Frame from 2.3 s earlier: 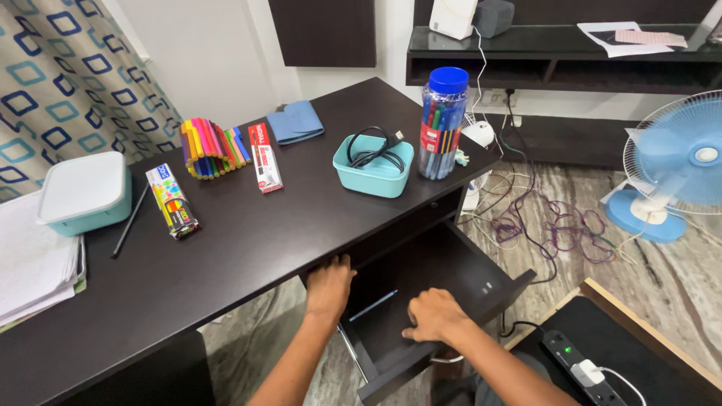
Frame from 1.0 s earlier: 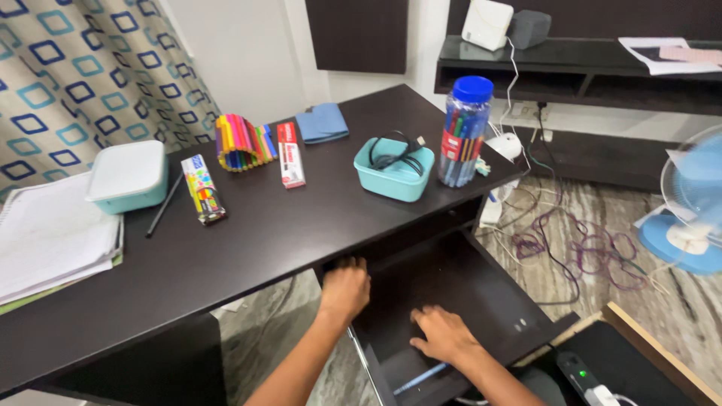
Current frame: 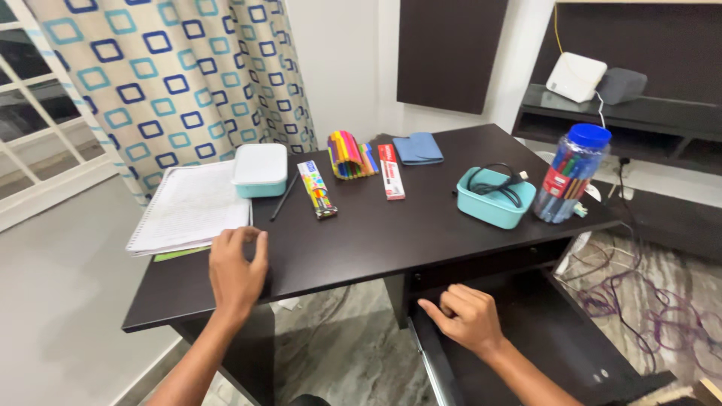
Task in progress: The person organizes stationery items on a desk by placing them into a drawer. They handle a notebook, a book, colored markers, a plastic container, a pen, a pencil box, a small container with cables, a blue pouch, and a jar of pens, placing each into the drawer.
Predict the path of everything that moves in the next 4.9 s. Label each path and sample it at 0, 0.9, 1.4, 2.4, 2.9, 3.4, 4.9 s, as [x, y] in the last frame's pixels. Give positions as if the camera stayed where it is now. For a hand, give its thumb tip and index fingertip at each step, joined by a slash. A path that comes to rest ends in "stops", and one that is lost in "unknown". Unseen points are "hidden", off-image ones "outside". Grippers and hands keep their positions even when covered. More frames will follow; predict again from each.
white spiral notebook: [194, 205] [194, 205] [192, 201] [190, 205] [193, 217] [226, 250] [492, 337]
left hand: [265, 237]/[258, 236] [162, 240]/[135, 254] [154, 236]/[127, 243] [147, 240]/[130, 249] [157, 249]/[152, 258] [195, 299]/[163, 303] [413, 356]/[399, 335]
right hand: [424, 301]/[455, 314] [240, 223]/[244, 193] [267, 186]/[255, 174] [230, 230]/[246, 212] [243, 233]/[261, 206] [285, 250]/[300, 228] [547, 352]/[536, 333]

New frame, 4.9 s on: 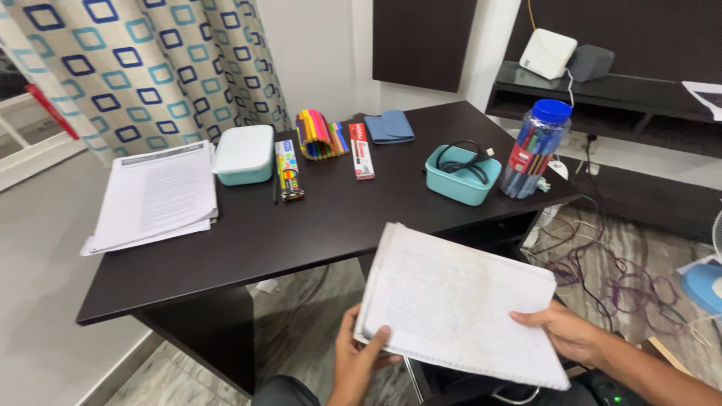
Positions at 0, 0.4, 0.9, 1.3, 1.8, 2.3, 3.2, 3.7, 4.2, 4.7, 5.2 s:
white spiral notebook: [463, 304] [507, 280] [497, 239] [481, 239] [481, 241] [465, 234] stops
stack of printed papers: [156, 196] [156, 196] [156, 196] [156, 196] [156, 196] [156, 196] [153, 188] [150, 191] [138, 223] [179, 250] [239, 259]
left hand: [386, 325]/[373, 307] [396, 310]/[389, 286] [336, 230]/[334, 228] [333, 231]/[333, 224] [333, 231]/[334, 224] [329, 231]/[330, 225] [112, 237]/[98, 249] [114, 239]/[93, 234] [115, 279]/[113, 277] [196, 296]/[198, 276] [294, 300]/[285, 290]
right hand: [513, 316]/[504, 299] [557, 303]/[552, 293] [503, 248]/[509, 239] [491, 225]/[506, 224] [495, 235]/[496, 245] [458, 240]/[471, 250] [228, 246]/[232, 202] [201, 240]/[218, 204] [217, 236]/[225, 220] [275, 241]/[301, 210] [324, 259]/[315, 260]

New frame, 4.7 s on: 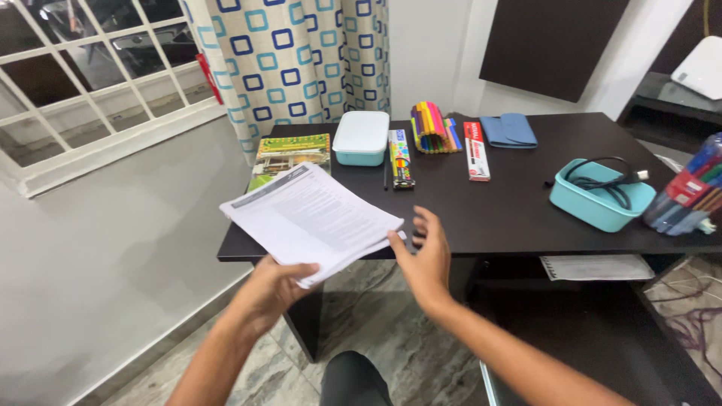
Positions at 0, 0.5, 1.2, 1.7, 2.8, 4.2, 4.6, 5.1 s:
stack of printed papers: [312, 222] [361, 242] [499, 309] [613, 375] [622, 273] [617, 267] stops
green illustrated book: [290, 158] [290, 158] [290, 158] [290, 158] [290, 158] [290, 158] [285, 170] [322, 207]
left hand: [315, 267]/[314, 249] [403, 293]/[389, 281] [421, 314]/[409, 295] [535, 378]/[514, 350] [464, 232]/[462, 228] [318, 223]/[313, 218] [303, 208]/[283, 189] [348, 266]/[338, 231]
right hand: [389, 231]/[419, 205] [432, 259]/[419, 258] [556, 328]/[528, 320] outside/[636, 385] [589, 266]/[592, 255] [472, 251]/[478, 244] [450, 232]/[459, 226] [452, 232]/[459, 227]

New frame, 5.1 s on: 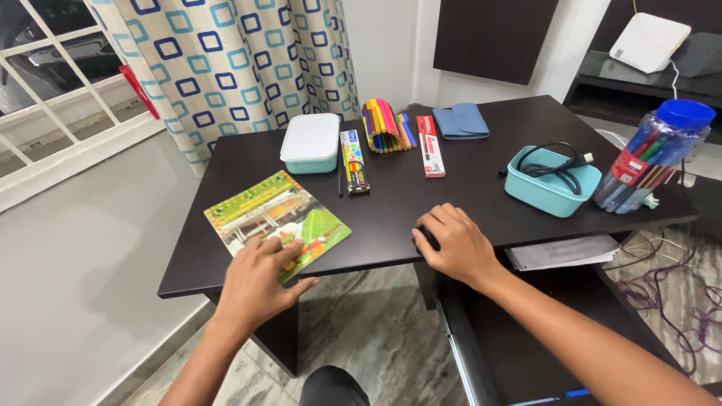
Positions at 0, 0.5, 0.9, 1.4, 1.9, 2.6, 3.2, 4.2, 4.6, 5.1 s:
green illustrated book: [276, 223] [337, 247] [412, 272] [530, 332] [572, 268] [565, 248] [571, 249] stops
left hand: [312, 280]/[300, 245] [391, 279]/[380, 270] [460, 275]/[439, 273] [389, 224]/[378, 225] [389, 225]/[378, 224] [388, 221]/[377, 221] [387, 221]/[377, 219] [386, 219]/[374, 218] [384, 218]/[374, 217] [390, 155]/[381, 138]
right hand: [416, 234]/[423, 229] [420, 237]/[421, 249] [463, 271]/[450, 269] [587, 333]/[569, 323] [588, 282]/[578, 268] [571, 254]/[576, 266] [560, 222]/[573, 213] [420, 176]/[426, 158] [430, 178]/[434, 166] [436, 176]/[455, 152]

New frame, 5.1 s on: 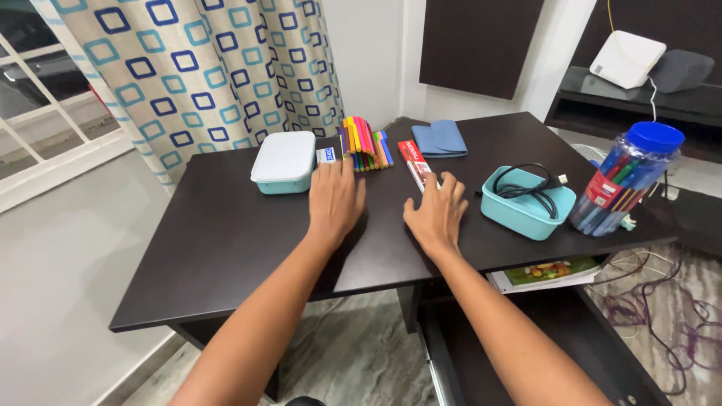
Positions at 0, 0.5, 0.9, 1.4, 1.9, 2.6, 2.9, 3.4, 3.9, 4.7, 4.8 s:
set of connected colored markers: [364, 144] [368, 148] [359, 161] [388, 205] [409, 284] [543, 385] [531, 362] [504, 338] [496, 331] [502, 333] [503, 334]
left hand: [361, 183]/[350, 165] [349, 160]/[343, 141] [335, 173]/[332, 160] [372, 227]/[360, 215] [412, 306]/[401, 293] outside/[524, 393] [516, 401]/[509, 394] [485, 383]/[484, 340] [468, 375]/[482, 342] [470, 367]/[478, 337] [469, 368]/[477, 336]
right hand: [410, 201]/[428, 177] [413, 196]/[433, 175] [432, 186]/[445, 176] [428, 202]/[441, 199] [476, 279]/[468, 256] [597, 394]/[590, 360] [565, 365]/[568, 337] [537, 343]/[545, 324] [501, 354]/[507, 319] [503, 368]/[508, 320] [513, 372]/[515, 330]

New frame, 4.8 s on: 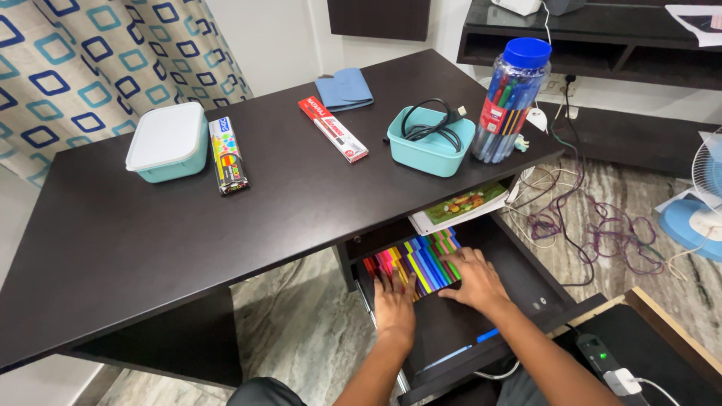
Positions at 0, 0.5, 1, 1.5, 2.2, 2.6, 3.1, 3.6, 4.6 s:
teal container with white lid: [167, 141] [167, 141] [167, 141] [167, 141] [165, 165] [159, 160] [366, 211] [435, 282] [452, 316]
set of connected colored markers: [413, 264] [416, 268] [387, 305] stops
left hand: [407, 301]/[411, 271] [407, 305]/[407, 275] [396, 307]/[401, 296] [200, 177]/[137, 153] [194, 194]/[143, 188] [191, 195]/[138, 206] [360, 291]/[306, 271] [432, 346]/[393, 319] [428, 367]/[424, 327]
right hand: [445, 296]/[443, 258] [450, 290]/[448, 269] [454, 287]/[452, 279] [396, 236]/[392, 201] [388, 242]/[389, 192] [387, 245]/[390, 191] [439, 240]/[434, 183] [478, 270]/[465, 260] [479, 315]/[479, 299]

